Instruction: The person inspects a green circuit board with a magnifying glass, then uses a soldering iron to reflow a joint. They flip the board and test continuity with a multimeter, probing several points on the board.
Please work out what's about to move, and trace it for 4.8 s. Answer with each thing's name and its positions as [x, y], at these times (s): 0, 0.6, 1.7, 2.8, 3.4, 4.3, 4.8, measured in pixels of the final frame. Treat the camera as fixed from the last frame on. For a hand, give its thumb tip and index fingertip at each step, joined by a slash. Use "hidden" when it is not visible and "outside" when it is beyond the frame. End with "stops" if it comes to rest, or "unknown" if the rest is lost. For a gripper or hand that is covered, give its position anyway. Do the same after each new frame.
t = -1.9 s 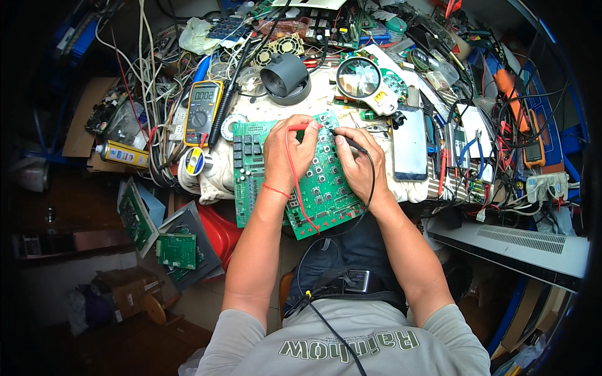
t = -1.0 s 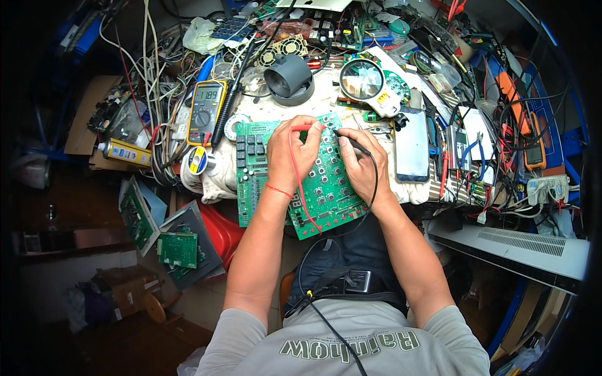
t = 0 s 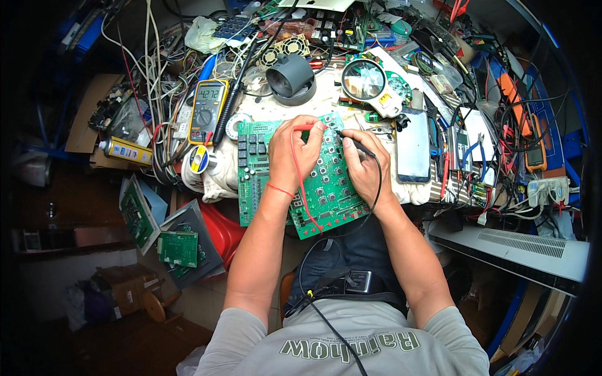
red multimeter probe: [304, 128] [303, 127] [294, 193] [296, 187] stops
left hand: [320, 125]/[317, 126] [319, 124]/[315, 124] [289, 197]/[295, 185] [293, 189]/[298, 179] [292, 189]/[298, 180] [290, 187]/[294, 178] [288, 189]/[292, 176]

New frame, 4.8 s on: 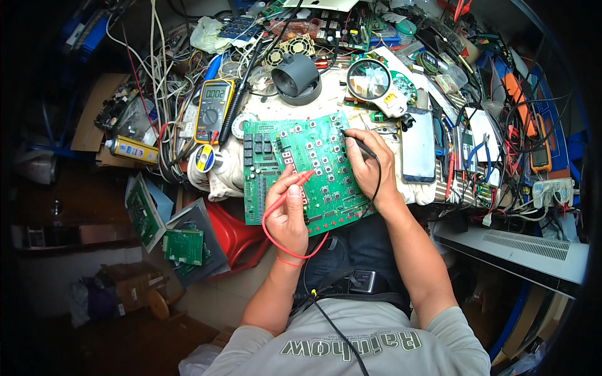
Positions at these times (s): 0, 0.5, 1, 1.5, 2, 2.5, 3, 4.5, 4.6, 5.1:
red multimeter probe: [297, 185] [285, 185] [285, 185] [289, 186] [289, 186] [279, 185] [280, 183] stops
left hand: [293, 188]/[297, 176] [277, 190]/[283, 175] [277, 190]/[281, 177] [281, 190]/[286, 177] [282, 191]/[287, 177] [269, 191]/[274, 176] stops

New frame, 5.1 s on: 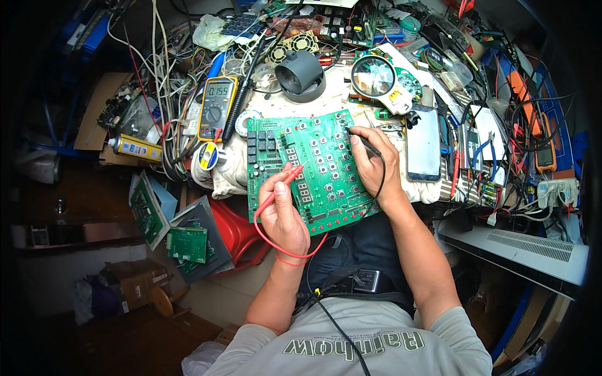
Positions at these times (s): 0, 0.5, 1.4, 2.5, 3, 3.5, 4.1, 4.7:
red multimeter probe: [287, 180] [286, 181] [377, 263] hidden hidden hidden hidden hidden
black multimeter probe: [368, 144] [370, 144] [395, 247] hidden hidden hidden hidden hidden
green circuit board with buttons and digit displays: [330, 171] [330, 171] [330, 171] [330, 171] [327, 171] [364, 155] [371, 154] [369, 155]
roll of clear tape: hidden hidden hidden hidden hidden hidden [337, 166] [333, 143]
left hand: [274, 185]/[283, 173] [274, 185]/[283, 172] [375, 245]/[378, 227] [297, 203]/[285, 185] [309, 202]/[296, 178] [357, 191]/[349, 162] [320, 171]/[338, 150] [322, 157]/[335, 125]
right hand: [354, 139]/[354, 130] [357, 140]/[357, 130] [376, 266]/[379, 252] [379, 222]/[379, 202] [370, 216]/[365, 205] [361, 233]/[366, 207] [375, 215]/[380, 198] [372, 218]/[378, 199]

